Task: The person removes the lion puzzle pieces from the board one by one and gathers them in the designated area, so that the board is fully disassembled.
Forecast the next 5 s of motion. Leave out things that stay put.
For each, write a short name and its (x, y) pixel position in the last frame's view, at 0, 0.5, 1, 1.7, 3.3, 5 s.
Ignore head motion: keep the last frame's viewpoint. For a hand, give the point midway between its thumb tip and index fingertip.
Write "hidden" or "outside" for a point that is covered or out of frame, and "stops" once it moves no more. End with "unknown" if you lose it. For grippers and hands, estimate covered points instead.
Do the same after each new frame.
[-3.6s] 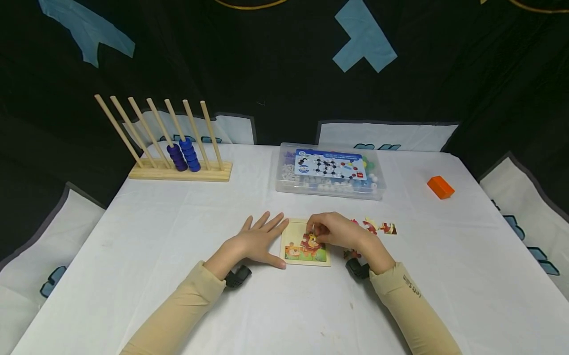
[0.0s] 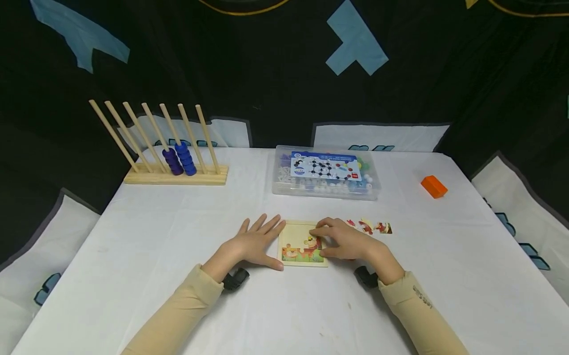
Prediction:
cream and red puzzle piece: (315, 242) (314, 241) (314, 242) (314, 240) (315, 238) (383, 245)
right hand: (307, 243) (308, 244) (308, 241) (308, 240) (308, 239) (366, 239)

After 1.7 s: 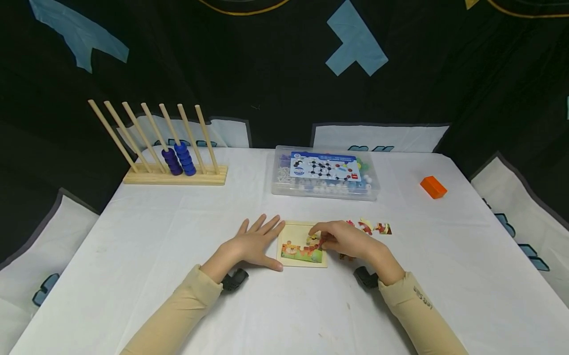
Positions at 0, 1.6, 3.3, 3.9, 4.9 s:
cream and red puzzle piece: (314, 241) (314, 238) (382, 246) stops
right hand: (307, 240) (308, 240) (366, 239) (290, 250) (285, 251)

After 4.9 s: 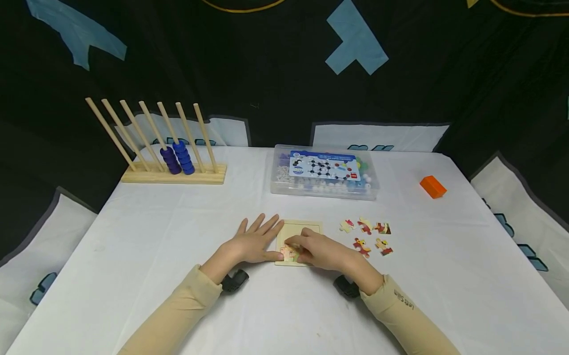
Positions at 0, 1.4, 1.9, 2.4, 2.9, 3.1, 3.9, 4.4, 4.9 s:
lion cub corner puzzle piece: (288, 251) (295, 253) (319, 244) hidden hidden hidden (346, 282) stops
right hand: (284, 251) (296, 254) (313, 249) (341, 269) (332, 291) (317, 280) (292, 254) stops

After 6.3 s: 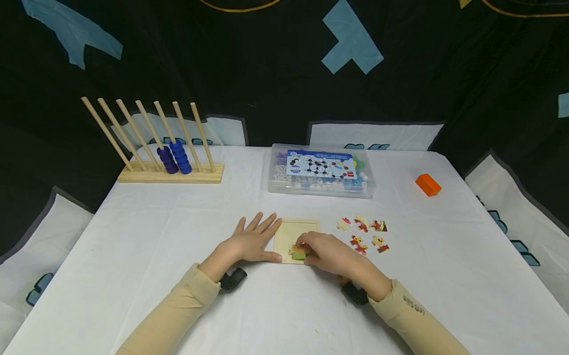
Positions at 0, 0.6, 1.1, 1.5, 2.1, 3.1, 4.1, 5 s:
orange and green edge puzzle piece: (300, 252) (356, 258) (361, 278) stops
green corner puzzle piece: (312, 251) (312, 251) (312, 251) (312, 251) (311, 250) (310, 249) (310, 250) (385, 265)
right hand: (294, 253) (348, 261) (360, 279) (347, 267) (305, 250) (310, 248) (305, 253) (376, 268)

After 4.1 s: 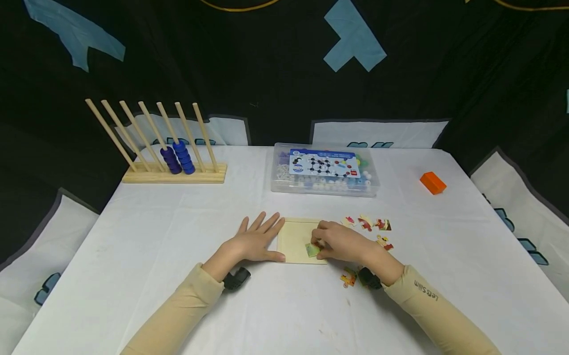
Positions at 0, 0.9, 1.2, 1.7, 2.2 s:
green corner puzzle piece: (313, 249) (389, 265) (394, 270) stops
right hand: (308, 253) (380, 268) (386, 274) (379, 258) unknown

